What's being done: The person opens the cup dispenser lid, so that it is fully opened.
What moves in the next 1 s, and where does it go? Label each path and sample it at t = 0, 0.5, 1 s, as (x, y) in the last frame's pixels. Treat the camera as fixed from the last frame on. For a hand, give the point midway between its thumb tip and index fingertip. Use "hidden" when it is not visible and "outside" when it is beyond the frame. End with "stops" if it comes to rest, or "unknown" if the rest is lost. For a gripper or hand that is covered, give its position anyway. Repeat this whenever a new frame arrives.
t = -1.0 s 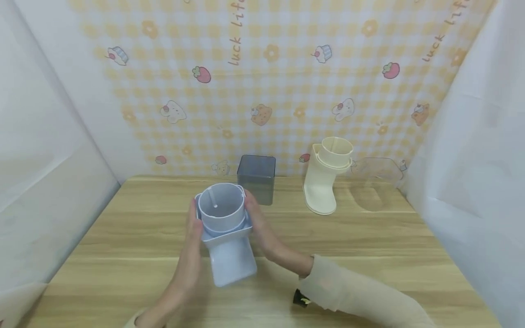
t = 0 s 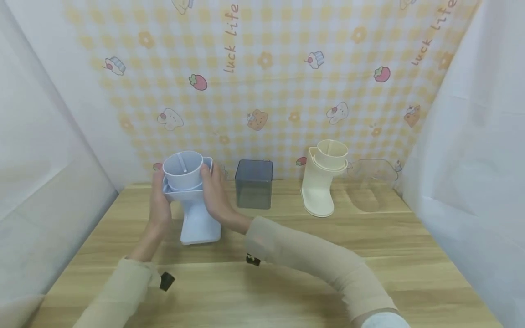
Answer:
light blue cup dispenser: (192, 196) (184, 179) (186, 177)
left hand: (164, 168) (156, 153) (158, 150)
right hand: (200, 162) (194, 148) (194, 146)

